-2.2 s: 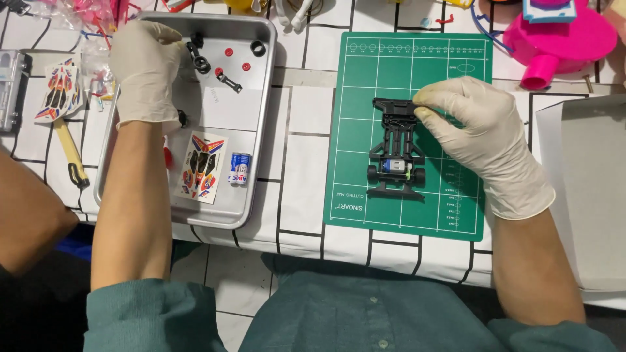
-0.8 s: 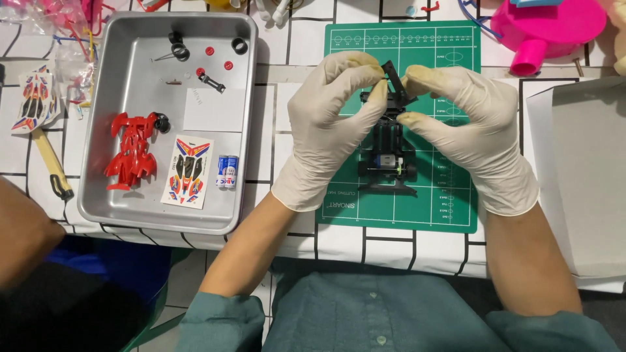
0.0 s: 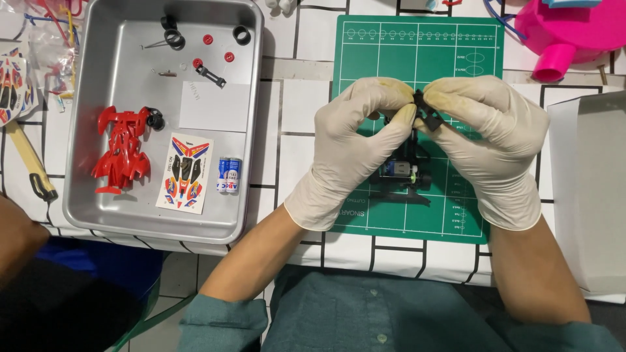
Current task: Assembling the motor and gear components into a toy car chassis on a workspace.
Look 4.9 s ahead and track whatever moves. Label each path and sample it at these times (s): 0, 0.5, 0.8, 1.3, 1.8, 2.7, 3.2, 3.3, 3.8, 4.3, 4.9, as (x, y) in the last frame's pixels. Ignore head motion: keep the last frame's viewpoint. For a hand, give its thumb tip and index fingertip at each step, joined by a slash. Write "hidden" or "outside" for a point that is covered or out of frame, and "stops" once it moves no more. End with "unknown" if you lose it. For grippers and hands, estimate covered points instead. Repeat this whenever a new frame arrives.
black plastic bumper plate: (425, 110) (439, 100) (440, 99) (428, 99) (418, 105) (409, 104) (404, 104) (404, 104) stops
left hand: (410, 107)/(409, 115) (397, 99)/(399, 103) (399, 100)/(404, 76) (388, 91)/(392, 67) (411, 110)/(414, 86) (393, 110)/(400, 99) (388, 113)/(395, 105) (386, 114)/(395, 106) (380, 112)/(388, 101) (388, 116)/(388, 105) (387, 119)/(387, 109)
right hand: (411, 111)/(434, 94) (438, 104)/(441, 86) (434, 101)/(438, 79) (425, 104)/(433, 85) (422, 118)/(431, 97) (421, 114)/(421, 105) (415, 114)/(414, 112) (414, 115)/(413, 114) (412, 116)/(414, 116) (414, 114)/(410, 113) (412, 115)/(408, 116)

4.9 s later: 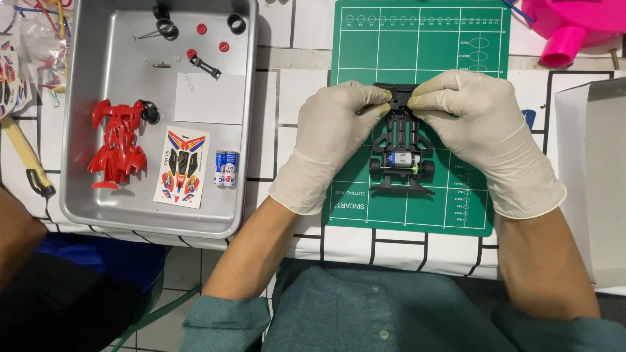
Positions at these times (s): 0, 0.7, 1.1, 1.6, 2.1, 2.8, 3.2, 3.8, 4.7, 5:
black plastic bumper plate: (400, 95) (402, 94) (409, 94) (417, 90) (417, 89) (416, 91) (417, 88) stops
left hand: (387, 109)/(388, 99) (387, 102)/(387, 91) (399, 105)/(382, 65) (401, 108)/(397, 81) (401, 107)/(397, 81) (399, 106)/(396, 84) (402, 114)/(399, 79) (395, 120)/(403, 76) (393, 116)/(402, 70) (393, 114)/(402, 70)
right hand: (413, 104)/(409, 105) (425, 101)/(413, 105) (426, 111)/(435, 57) (431, 117)/(439, 55) (428, 119)/(427, 75) (428, 121)/(424, 77) (430, 117)/(427, 75) stops

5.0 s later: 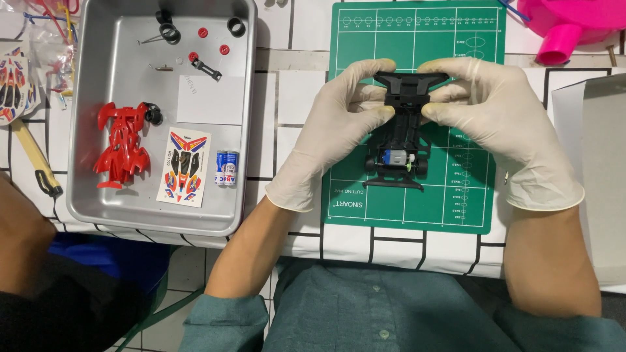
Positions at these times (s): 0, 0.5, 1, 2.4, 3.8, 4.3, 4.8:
black plastic bumper plate: (410, 82) (409, 82) (410, 84) (406, 84) (398, 96) stops
left hand: (387, 113)/(395, 70) (386, 113)/(394, 71) (387, 114)/(395, 71) (388, 108)/(385, 69) (355, 79)/(355, 50) (152, 46)/(149, 14) (143, 38)/(156, 16)
right hand: (425, 112)/(419, 70) (425, 111)/(417, 70) (428, 101)/(419, 72) (442, 89)/(430, 67) (437, 78)/(434, 64) (440, 80)/(436, 65) (451, 78)/(446, 69)

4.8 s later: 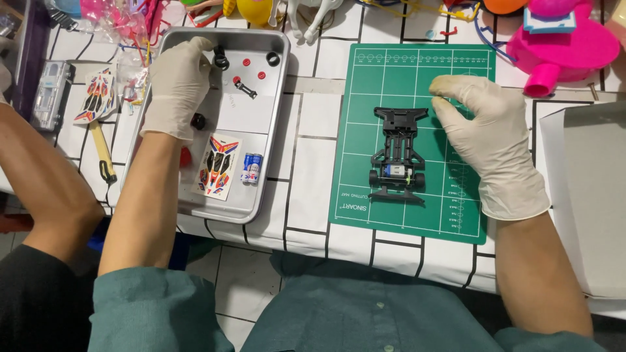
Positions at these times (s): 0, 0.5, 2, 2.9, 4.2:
black toy car chassis with motor: (398, 155) (398, 155) (396, 155) (393, 146) (389, 139)
black plastic bumper plate: (401, 116) (401, 116) (396, 116) hidden (409, 106)
small black wheel: (218, 51) hidden hidden (401, 101) hidden
left hand: (198, 63)/(210, 47) (227, 42)/(240, 37) (218, 50)/(211, 45) (408, 115)/(408, 90) (398, 108)/(401, 84)
right hand: (438, 95)/(433, 87) (432, 96)/(429, 86) (411, 113)/(407, 111) (421, 100)/(426, 96) (423, 108)/(419, 101)

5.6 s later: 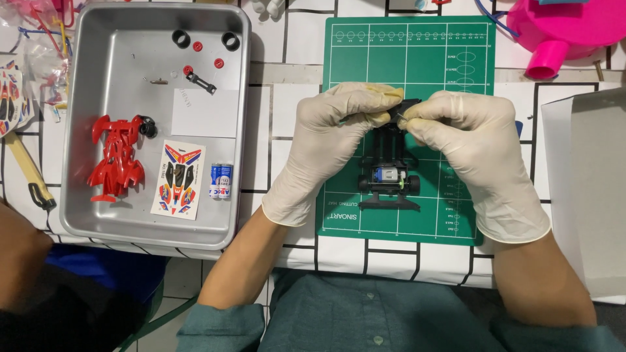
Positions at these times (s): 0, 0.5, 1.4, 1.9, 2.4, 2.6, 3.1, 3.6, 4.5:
left hand: (390, 119)/(392, 103) (381, 115)/(385, 99) (385, 109)/(388, 86) (390, 118)/(390, 92) (389, 122)/(392, 87) (382, 115)/(385, 98) (383, 112)/(385, 102) (382, 111)/(384, 98) (381, 117)/(384, 103)
right hand: (407, 124)/(406, 117) (399, 115)/(400, 115) (404, 120)/(398, 118) (401, 116)/(400, 110) (399, 114)/(403, 108) (397, 116)/(401, 111) stops

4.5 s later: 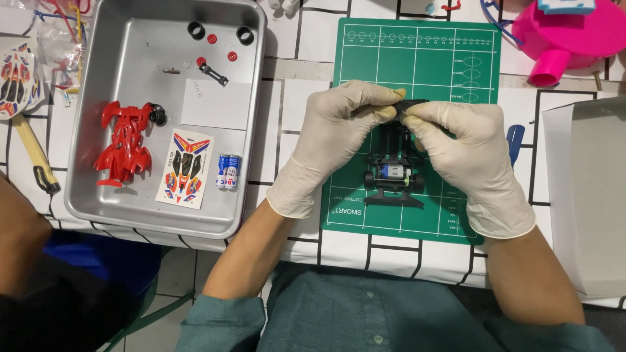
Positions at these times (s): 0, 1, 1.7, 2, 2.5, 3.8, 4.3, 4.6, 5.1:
left hand: (393, 113)/(397, 99) (402, 112)/(405, 93) (405, 108)/(406, 89) (403, 107)/(402, 87) (405, 115)/(414, 91) (401, 113)/(406, 95) (397, 113)/(407, 95) (399, 114)/(409, 92) (407, 112)/(411, 93)
right hand: (409, 117)/(408, 114) (412, 118)/(409, 110) (407, 119)/(401, 121) (405, 113)/(399, 116) (410, 109)/(405, 124) (410, 115)/(413, 109) (418, 112)/(414, 113) (422, 109)/(418, 108) (415, 110)/(412, 115)

